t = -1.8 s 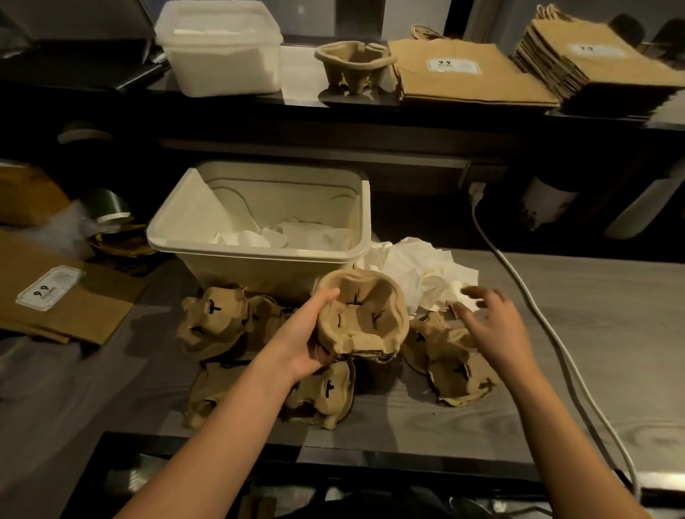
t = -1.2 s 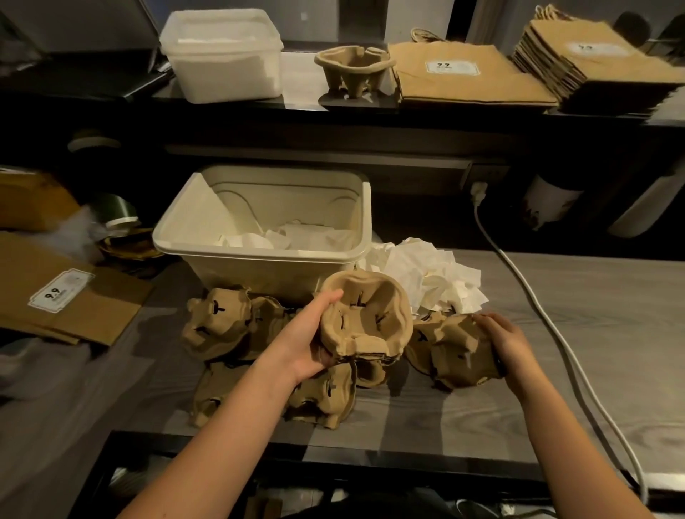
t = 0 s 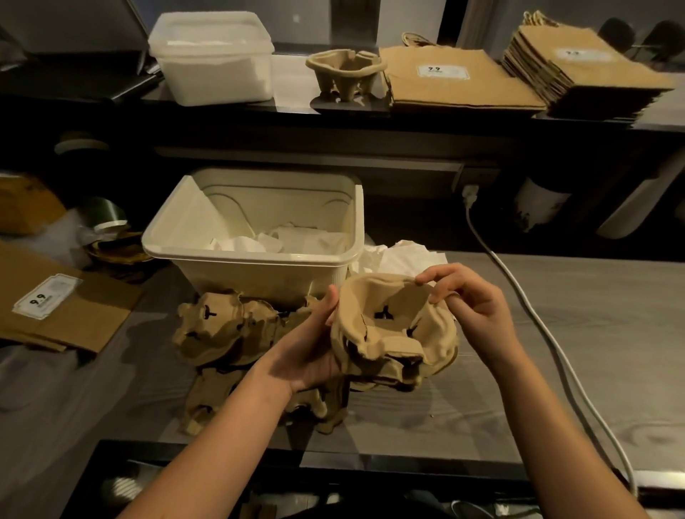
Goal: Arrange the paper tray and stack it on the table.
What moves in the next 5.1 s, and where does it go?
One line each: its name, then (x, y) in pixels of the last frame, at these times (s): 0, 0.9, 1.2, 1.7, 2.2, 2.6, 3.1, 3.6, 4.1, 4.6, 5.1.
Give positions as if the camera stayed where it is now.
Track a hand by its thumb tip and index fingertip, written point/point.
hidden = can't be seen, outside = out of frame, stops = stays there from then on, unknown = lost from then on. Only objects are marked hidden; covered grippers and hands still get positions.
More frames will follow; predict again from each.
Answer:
stack of brown pulp cup trays: (377, 353) (382, 331) (373, 319) (366, 316) (367, 320) (360, 329) (378, 331) (345, 319) (295, 304) (286, 306) (289, 303)
brown pulp cup tray: (394, 321) (381, 316) (369, 308) (364, 305) (366, 313) hidden hidden hidden hidden hidden hidden
brown pulp cup tray: (416, 338) (416, 338) (416, 338) (425, 328) (434, 271) (397, 293) (390, 312) (319, 332) (278, 307) (268, 306) (272, 301)
brown pulp cup tray: (319, 405) (319, 405) (319, 405) (319, 405) (319, 405) (319, 405) (319, 405) (319, 405) (319, 405) (310, 398) (306, 394)
left hand: (349, 290)/(390, 309) (359, 305)/(375, 309) (350, 298)/(361, 296) (348, 295)/(351, 289) (352, 297)/(354, 295) (349, 292)/(360, 290) (343, 280)/(379, 300) (301, 271)/(339, 281) (240, 263)/(284, 267) (233, 270)/(277, 276) (239, 268)/(280, 274)
right hand: (438, 291)/(427, 297) (429, 303)/(414, 304) (436, 306)/(427, 300) (421, 331)/(432, 310) (469, 238)/(453, 248) (477, 235)/(426, 249) (415, 262)/(409, 246) (387, 257)/(368, 257) (360, 391)/(349, 363) (347, 375)/(344, 365) (351, 375)/(345, 368)

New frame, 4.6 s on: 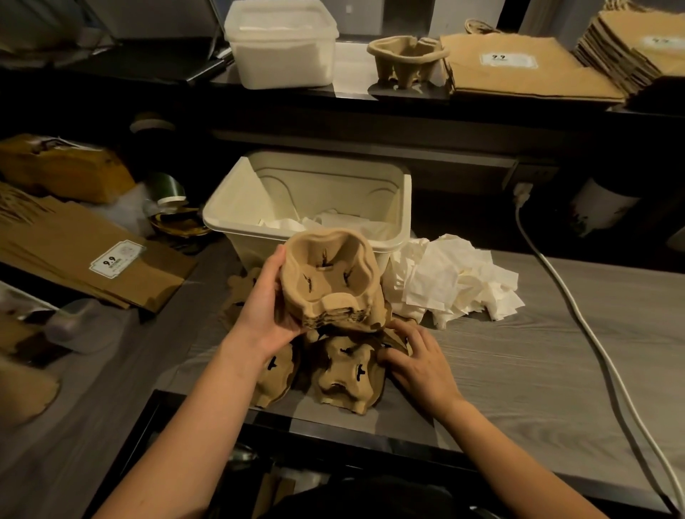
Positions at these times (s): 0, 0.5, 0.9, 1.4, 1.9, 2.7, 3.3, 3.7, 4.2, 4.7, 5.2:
stack of brown pulp cup trays: (332, 285) (334, 282) (334, 282) (334, 285) (338, 311) (327, 274) (308, 264) (319, 270) (331, 309) (351, 321) (327, 293)
brown pulp cup tray: (349, 373) (344, 370) (373, 354) (398, 323) (365, 297) (323, 261) (303, 252) (314, 257) hidden hidden hidden
brown pulp cup tray: hidden hidden hidden hidden hidden (371, 300) (374, 294) (395, 256) (359, 297) (364, 307) (326, 286)
left hand: (286, 246)/(325, 255) (290, 245)/(328, 254) (291, 245)/(330, 254) (299, 247)/(327, 255) (328, 258)/(354, 277) (301, 246)/(323, 249) (281, 242)/(303, 242) (292, 247)/(315, 250) (321, 268)/(341, 276) (321, 260)/(355, 288) (307, 263)/(321, 271)
right hand: (381, 361)/(379, 350) (384, 361)/(379, 353) (395, 336)/(391, 330) (430, 299)/(419, 290) (351, 251)/(333, 252) (392, 242)/(382, 237) (399, 290)/(392, 275) (417, 233)/(413, 221) (355, 249)/(335, 229) (335, 261)/(328, 247) (388, 313)/(387, 304)

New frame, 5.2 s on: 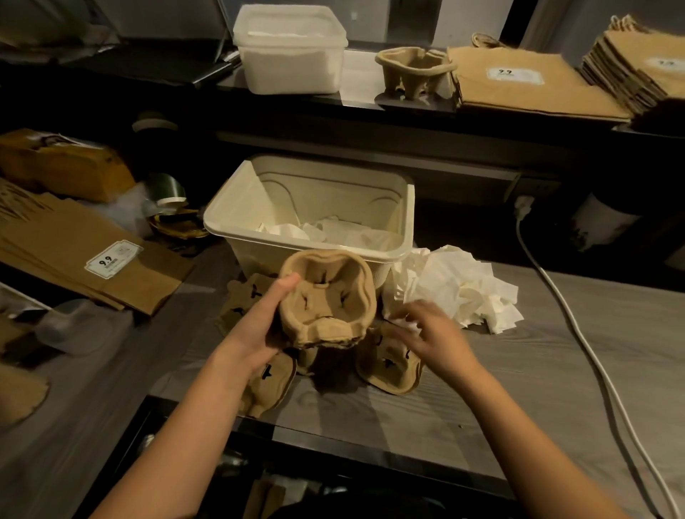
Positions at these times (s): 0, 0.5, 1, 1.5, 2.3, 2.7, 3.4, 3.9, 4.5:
stack of brown pulp cup trays: (327, 303) (327, 299) (331, 316) (344, 313) (343, 300) (315, 288) (270, 302) (274, 297) (276, 291)
brown pulp cup tray: (327, 295) (327, 292) (324, 307) (340, 307) hidden hidden hidden hidden hidden
brown pulp cup tray: (389, 358) (411, 328) (385, 280) (389, 262) (337, 281) (302, 278) (249, 295) (254, 285) (255, 280)
brown pulp cup tray: (269, 382) (269, 382) (269, 382) (269, 382) (269, 382) (269, 382) (242, 384) (282, 376) (278, 275)
left hand: (308, 271)/(322, 279) (298, 275)/(318, 275) (326, 280)/(336, 281) (329, 282)/(338, 274) (319, 269)/(336, 273) (285, 266)/(308, 261) (242, 278)/(262, 279) (238, 279)/(263, 273) (241, 272)/(265, 266)
right hand: (388, 324)/(387, 315) (404, 321)/(400, 309) (416, 248)/(384, 274) (407, 258)/(408, 256) (364, 280)/(370, 256) (345, 339)/(346, 335) (298, 393)/(276, 380) (321, 353)/(320, 345) (370, 268)/(359, 269)

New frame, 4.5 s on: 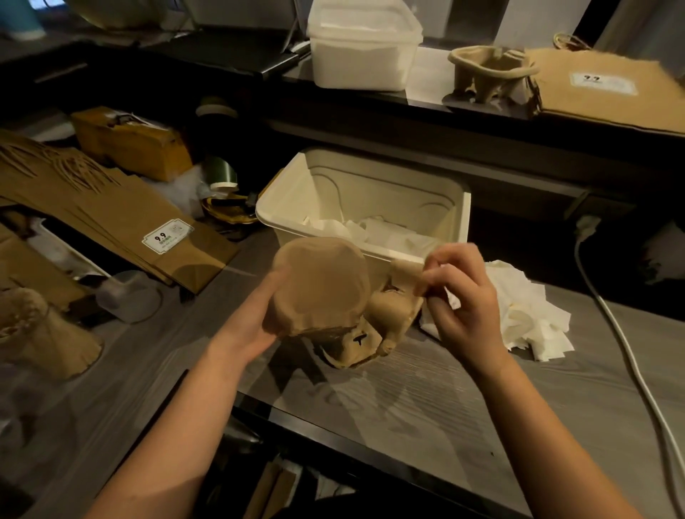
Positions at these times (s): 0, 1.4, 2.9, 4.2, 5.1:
stack of brown pulp cup trays: (320, 289) (387, 325) (409, 369) (408, 367) (410, 381)
brown pulp cup tray: (394, 305) (392, 315) (412, 362) (410, 355) (417, 371)
brown pulp cup tray: hidden (328, 302) (328, 302) (334, 304) (389, 305)
brown pulp cup tray: (295, 299) (295, 299) (295, 276) (305, 296) (305, 296)
left hand: (290, 266)/(312, 263) (362, 297)/(383, 299) (298, 271)/(290, 248) (340, 317)/(330, 271) (383, 333)/(382, 266)
right hand: (424, 279)/(414, 280) (399, 290)/(402, 254) (433, 332)/(434, 328) (435, 324)/(428, 310) (406, 314)/(387, 324)

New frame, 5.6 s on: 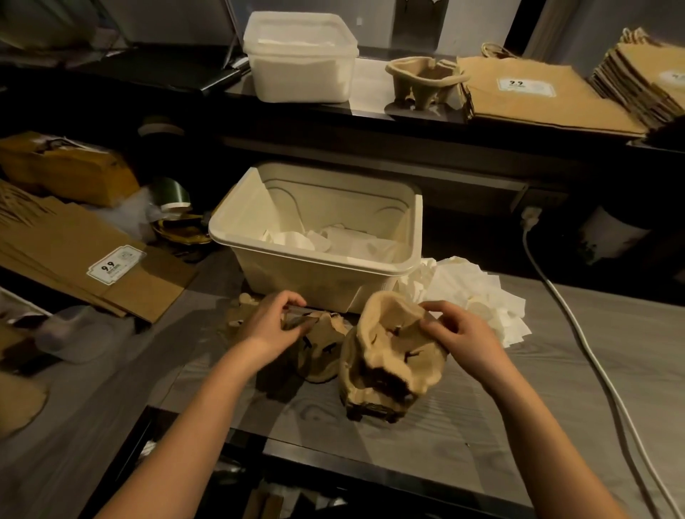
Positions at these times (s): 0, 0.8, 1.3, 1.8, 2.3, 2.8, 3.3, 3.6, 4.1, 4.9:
stack of brown pulp cup trays: (377, 385) (381, 375) (381, 383) (381, 383) (384, 372) (384, 372) (376, 380) (376, 380) (376, 380) (381, 373)
brown pulp cup tray: (399, 340) (381, 363) (382, 372) (382, 372) hidden hidden hidden hidden hidden hidden
brown pulp cup tray: (323, 348) (318, 332) (323, 310) (379, 311) (387, 356) (386, 358) (376, 367) (376, 367) (376, 367) hidden
brown pulp cup tray: (241, 318) (241, 318) (241, 318) (241, 318) (241, 318) (265, 317) (261, 320) (274, 312) (333, 315) (393, 366)
left hand: (308, 322)/(307, 305) (315, 340)/(309, 304) (313, 285)/(321, 287) (355, 306)/(357, 260) (366, 334)/(367, 302) (267, 311)/(252, 288) (266, 332)/(244, 296) (273, 304)/(268, 295) (296, 286)/(327, 297) (363, 345)/(358, 309)
right hand: (417, 316)/(411, 305) (397, 329)/(390, 312) (357, 320)/(353, 283) (388, 291)/(401, 250) (402, 328)/(404, 307) (399, 333)/(405, 314) (341, 378)/(339, 330) (348, 361)/(340, 327) (363, 305)/(365, 277) (401, 328)/(397, 306)

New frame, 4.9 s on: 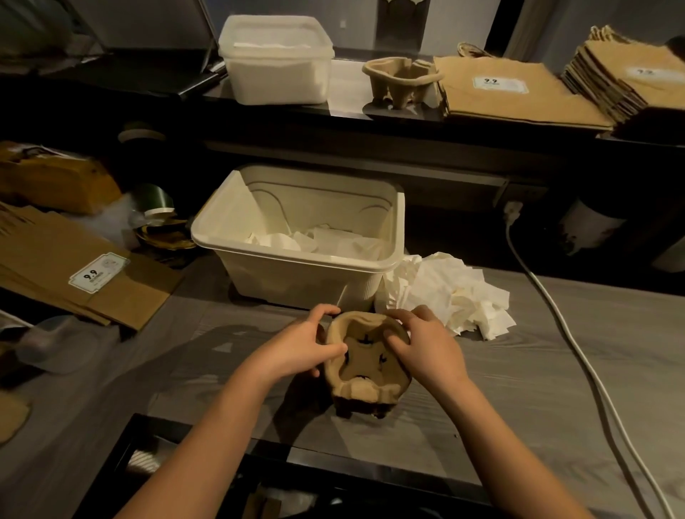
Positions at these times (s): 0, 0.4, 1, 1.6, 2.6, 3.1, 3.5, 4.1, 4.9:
stack of brown pulp cup trays: (367, 369) (369, 370) (404, 302) (436, 143) (442, 25) outside outside outside outside
brown pulp cup tray: (367, 357) (369, 361) (418, 290) (461, 72) outside outside outside outside outside
left hand: (350, 342)/(344, 307) (357, 349)/(329, 329) (382, 281)/(365, 247) (384, 112)/(382, 145) outside/(405, 48) (416, 93)/(415, 67) (359, 82)/(381, 48) (391, 88)/(391, 75) (389, 81)/(399, 62)
right hand: (386, 324)/(383, 303) (382, 332)/(380, 335) (413, 241)/(402, 256) (460, 90)/(438, 121) (461, 32)/(447, 48) outside outside outside outside

